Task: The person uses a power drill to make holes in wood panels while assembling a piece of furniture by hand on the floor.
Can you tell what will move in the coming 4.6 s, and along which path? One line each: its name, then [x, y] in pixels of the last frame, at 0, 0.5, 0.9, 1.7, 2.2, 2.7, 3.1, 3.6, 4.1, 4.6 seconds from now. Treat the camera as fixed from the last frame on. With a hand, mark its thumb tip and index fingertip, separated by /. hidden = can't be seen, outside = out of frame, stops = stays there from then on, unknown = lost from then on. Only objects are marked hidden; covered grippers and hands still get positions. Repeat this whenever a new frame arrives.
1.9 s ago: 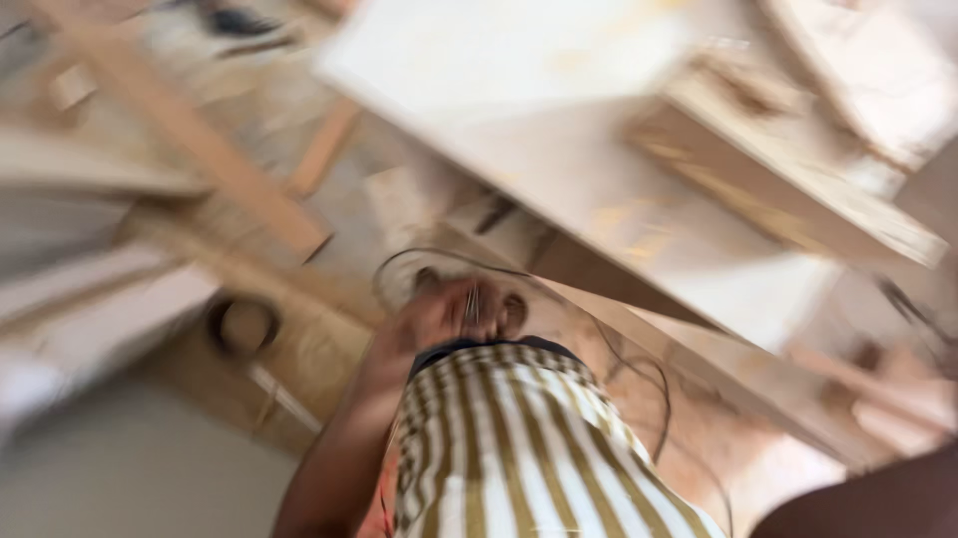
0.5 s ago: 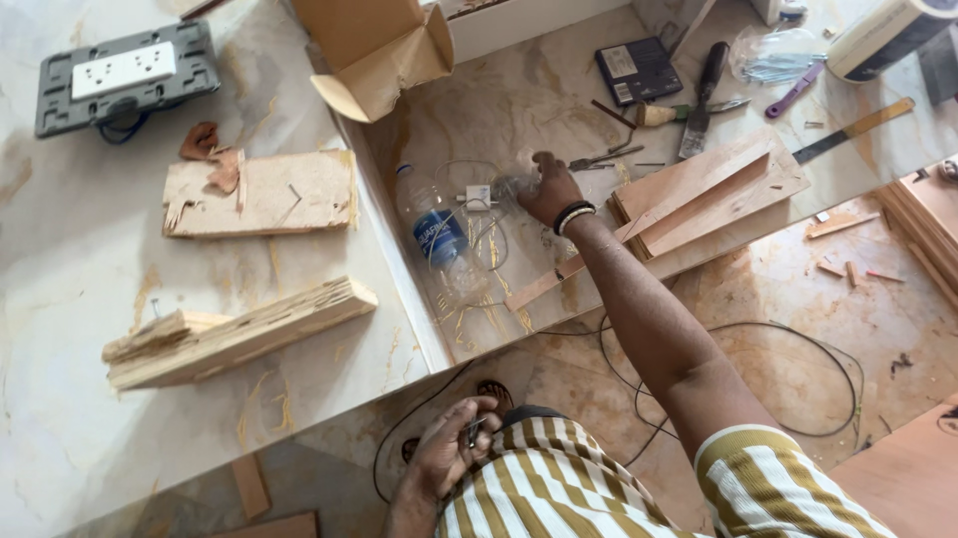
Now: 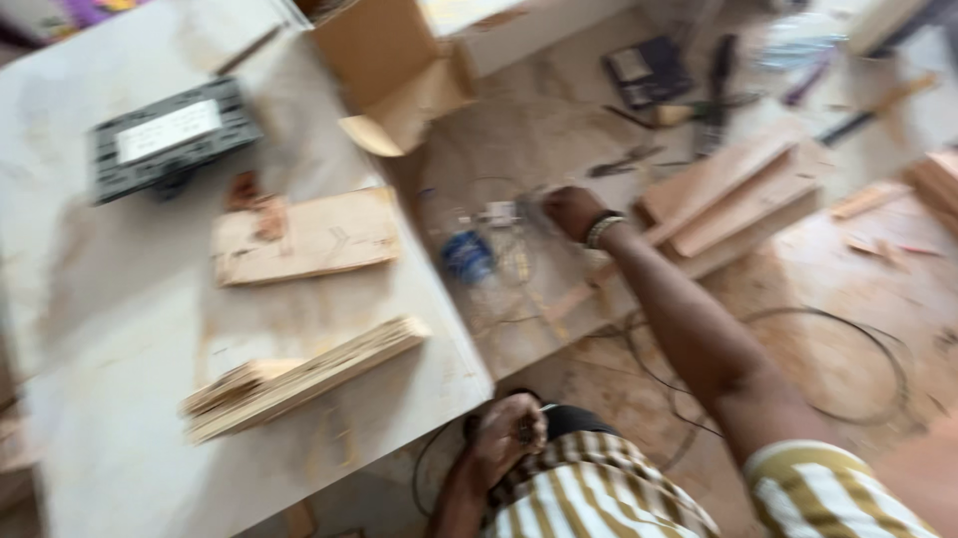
cardboard box of screws: [392, 63] [392, 63] [381, 75] [564, 186] [588, 270] [507, 484] [369, 535] [276, 516] [179, 534] [111, 524]
handful of screws: [527, 430] [563, 379] [583, 339] hidden hidden hidden hidden hidden hidden hidden
left hand: [520, 398]/[532, 414] [555, 346]/[569, 369] [568, 311]/[585, 326] [538, 250]/[547, 256] [586, 312]/[536, 278] outside outside outside outside outside
right hand: [547, 210]/[547, 211] [499, 126]/[500, 113] [436, 71]/[428, 56] [614, 169]/[605, 160] [642, 259]/[634, 251] [576, 518]/[530, 537] outside outside outside outside

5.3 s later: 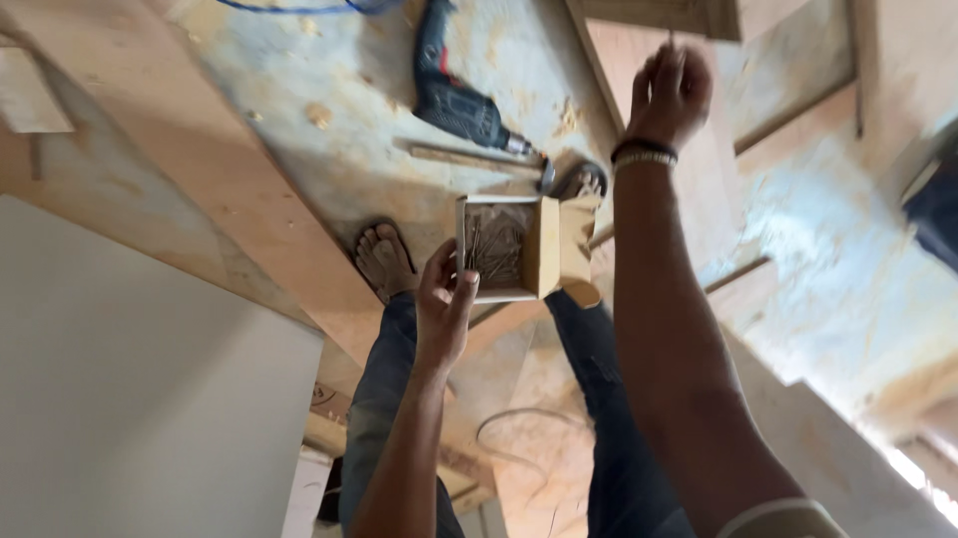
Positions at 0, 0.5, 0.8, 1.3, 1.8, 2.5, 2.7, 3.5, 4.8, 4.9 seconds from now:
cardboard box of screws: [512, 248] [497, 235] [493, 233] [484, 234] [487, 233] [485, 235] [411, 239] [333, 131] stops
corded power drill: [457, 108] [457, 108] [457, 108] [457, 108] [457, 108] [457, 108] [457, 108] [459, 122] [636, 202] [653, 213]
left hand: [471, 284]/[460, 252] [455, 259]/[451, 238] [449, 256]/[445, 235] [443, 258]/[437, 238] [446, 257]/[440, 237] [443, 262]/[433, 238] [362, 259]/[364, 247] [467, 169]/[480, 109] [667, 275]/[722, 283] [665, 296]/[710, 295]
right hand: [678, 64]/[682, 60] [682, 58]/[670, 48] [680, 50]/[669, 36] [687, 58]/[680, 51] [685, 57]/[681, 43] [683, 53]/[678, 54] [658, 93]/[658, 93] [570, 127]/[573, 131] unknown

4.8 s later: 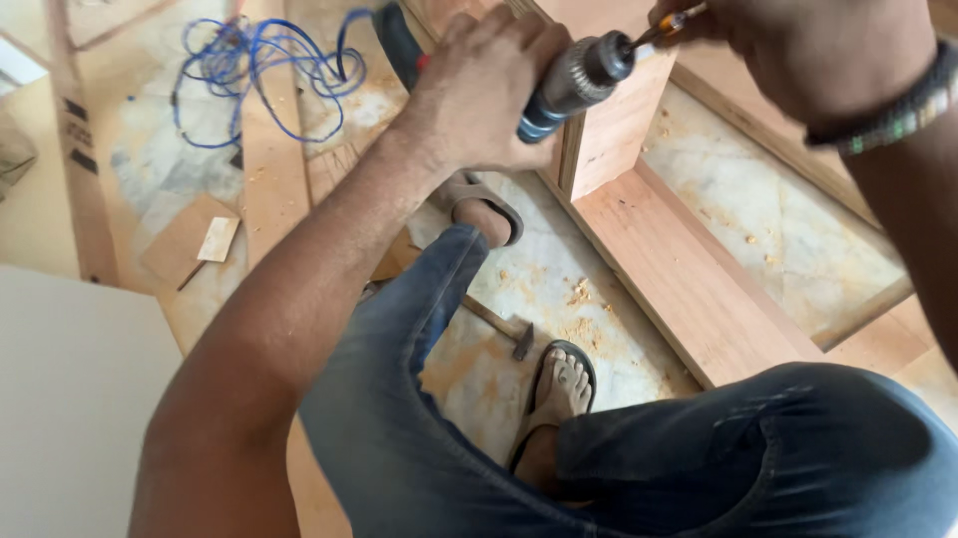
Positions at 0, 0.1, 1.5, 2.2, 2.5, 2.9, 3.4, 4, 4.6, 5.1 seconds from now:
corded power drill: [516, 93] [526, 88] [695, 272] [707, 321] [668, 273] [657, 271] [659, 267] [657, 269] [659, 261] [653, 255]
single long screw: hidden hidden [610, 125] [594, 176] [589, 194] stops
left hand: [548, 119]/[549, 31] [551, 139]/[545, 48] [700, 221]/[677, 221] [604, 195]/[623, 194] [596, 209]/[609, 205] [586, 214]/[599, 213] [587, 210]/[599, 209] [574, 197]/[555, 182] [575, 158]/[573, 148] [590, 159]/[576, 155]

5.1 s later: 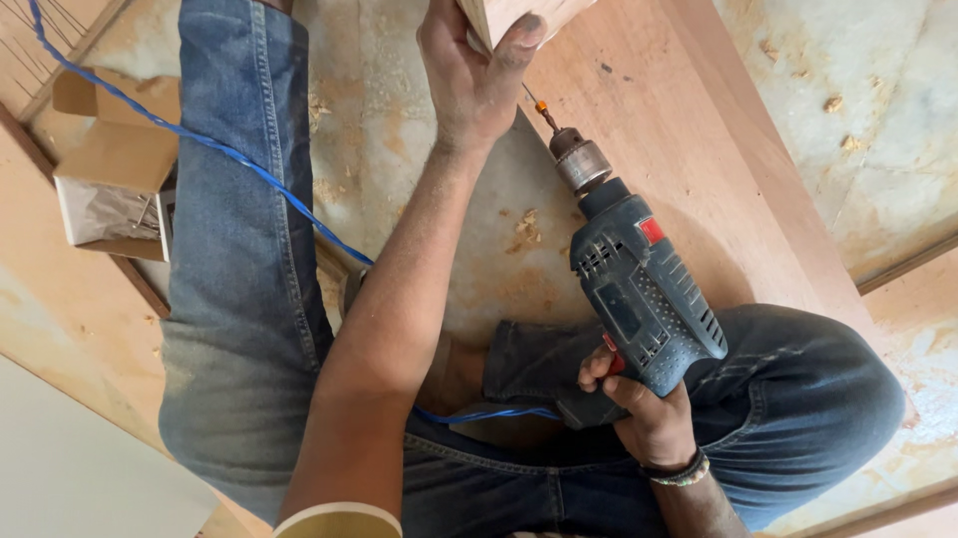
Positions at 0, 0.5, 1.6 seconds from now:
left hand: [531, 48]/outside [525, 50]/outside [548, 27]/outside

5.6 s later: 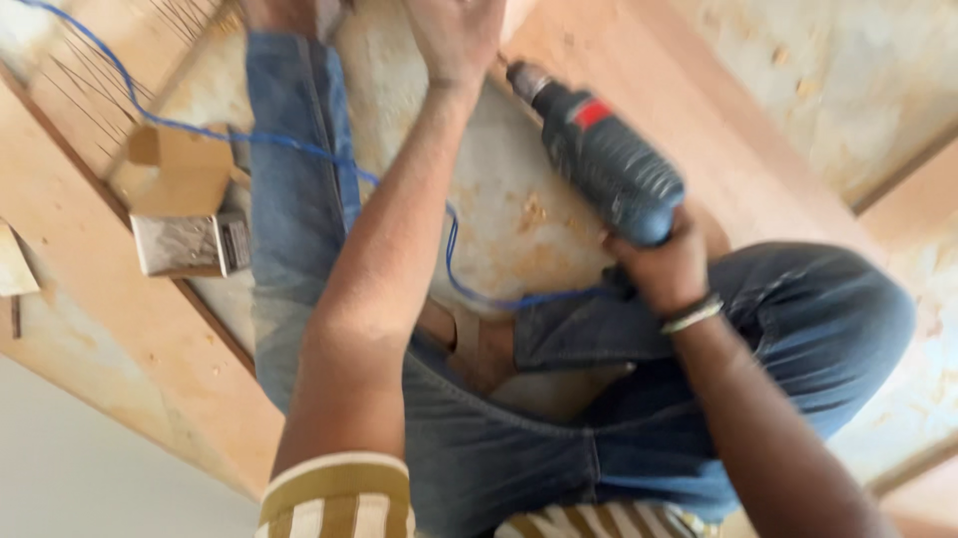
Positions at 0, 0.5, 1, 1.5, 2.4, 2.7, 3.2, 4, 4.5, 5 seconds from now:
corded power drill: [611, 167] [606, 185] [576, 197] [587, 194] [585, 193] [591, 193] [591, 187] [587, 193] [589, 201] [595, 203]
left hand: outside outside outside outside [568, 234]/[579, 221] [534, 137]/[431, 65] outside outside outside outside
right hand: [600, 236]/[627, 205] [588, 229]/[628, 202] [551, 254]/[581, 231] [568, 246]/[593, 222] [584, 238]/[597, 215] [585, 239]/[584, 222] [585, 235]/[588, 219] [570, 238]/[572, 232] [577, 241]/[576, 234] [583, 246]/[583, 237]

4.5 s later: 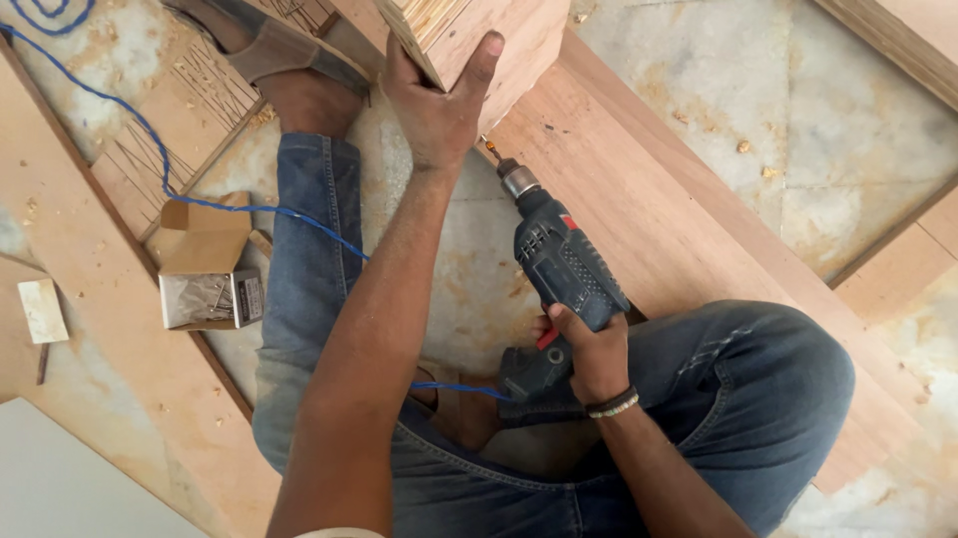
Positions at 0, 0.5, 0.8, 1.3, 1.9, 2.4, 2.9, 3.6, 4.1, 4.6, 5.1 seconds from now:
corded power drill: [566, 269] [571, 271] [576, 271] [575, 276] [579, 277] [580, 278] [607, 308] [607, 327] [605, 314] [589, 285] [587, 274]
single long screw: [484, 139] [482, 137] [484, 139] [481, 144] [485, 144] [488, 144] [501, 152] [476, 186] [492, 159] [489, 142] [484, 141]
left hand: [496, 47]/[449, 15] [490, 48]/[443, 16] [492, 49]/[453, 19] [493, 51]/[454, 21] [489, 139]/[512, 140] [500, 145]/[523, 137] [513, 157]/[530, 155] [481, 186]/[503, 189] [511, 163]/[527, 167] [508, 147]/[523, 150] [498, 147]/[516, 149]
right hand: [555, 306]/[555, 299] [560, 311]/[561, 302] [562, 313]/[565, 305] [559, 318]/[564, 305] [564, 319]/[570, 306] [566, 327]/[572, 307] [590, 359]/[590, 340] [610, 385]/[601, 362] [597, 371]/[595, 349] [587, 333]/[581, 316] [589, 319]/[581, 310]

